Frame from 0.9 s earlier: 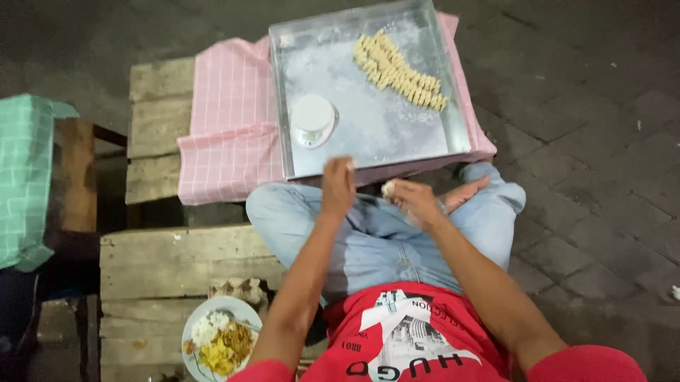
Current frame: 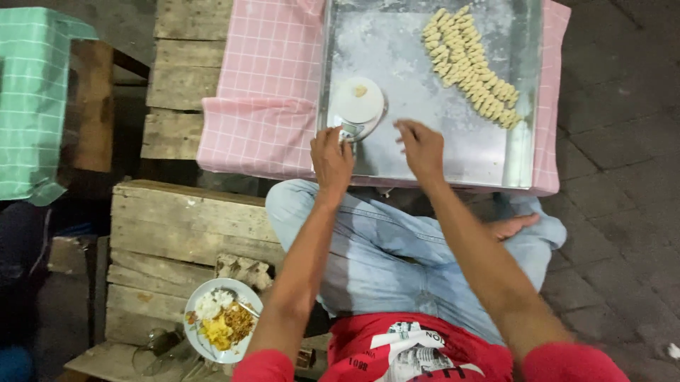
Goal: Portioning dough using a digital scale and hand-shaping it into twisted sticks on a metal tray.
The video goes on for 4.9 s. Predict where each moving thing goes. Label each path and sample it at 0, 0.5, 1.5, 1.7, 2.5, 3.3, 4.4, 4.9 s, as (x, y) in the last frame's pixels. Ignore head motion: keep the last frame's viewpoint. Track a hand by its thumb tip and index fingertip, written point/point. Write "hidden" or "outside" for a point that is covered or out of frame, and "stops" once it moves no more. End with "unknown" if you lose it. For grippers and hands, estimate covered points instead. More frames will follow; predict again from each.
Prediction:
small pale dough piece: (360, 91) (350, 94) (387, 186) (404, 213) (409, 214) stops
rough beige dough lump: (360, 175) (343, 163) stops
left hand: (348, 142)/(346, 128) (374, 113)/(373, 111) (383, 181)/(381, 184) (400, 208)/(396, 204) (403, 214)/(400, 209) (407, 203)/(406, 199) (406, 203)/(404, 206) (406, 207)/(403, 199)
right hand: (403, 129)/(400, 126) (415, 212)/(409, 204) (403, 212)/(408, 199) (403, 216)/(404, 206) (410, 217)/(413, 206) stops

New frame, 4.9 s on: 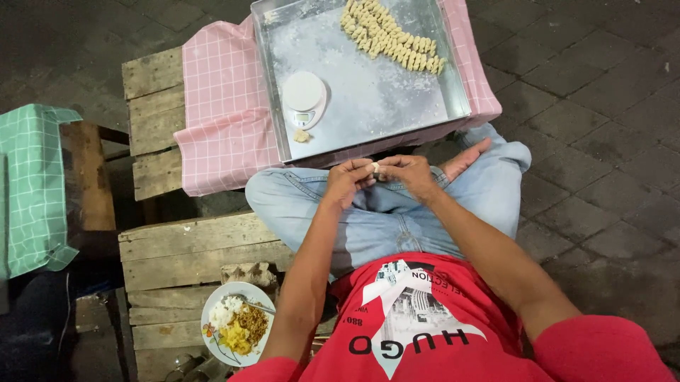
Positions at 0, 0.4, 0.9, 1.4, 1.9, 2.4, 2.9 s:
left hand: (371, 167)/(370, 163) (371, 167)/(373, 165) (374, 166)/(371, 161) (371, 165)/(373, 164) (370, 164)/(369, 162) (376, 173)/(378, 170) (361, 180)/(387, 171)
right hand: (378, 171)/(379, 161) (375, 171)/(377, 162) (377, 170)/(378, 159) (374, 170)/(375, 159) (374, 169)/(377, 161) (374, 163)/(372, 140) (376, 200)/(373, 144)

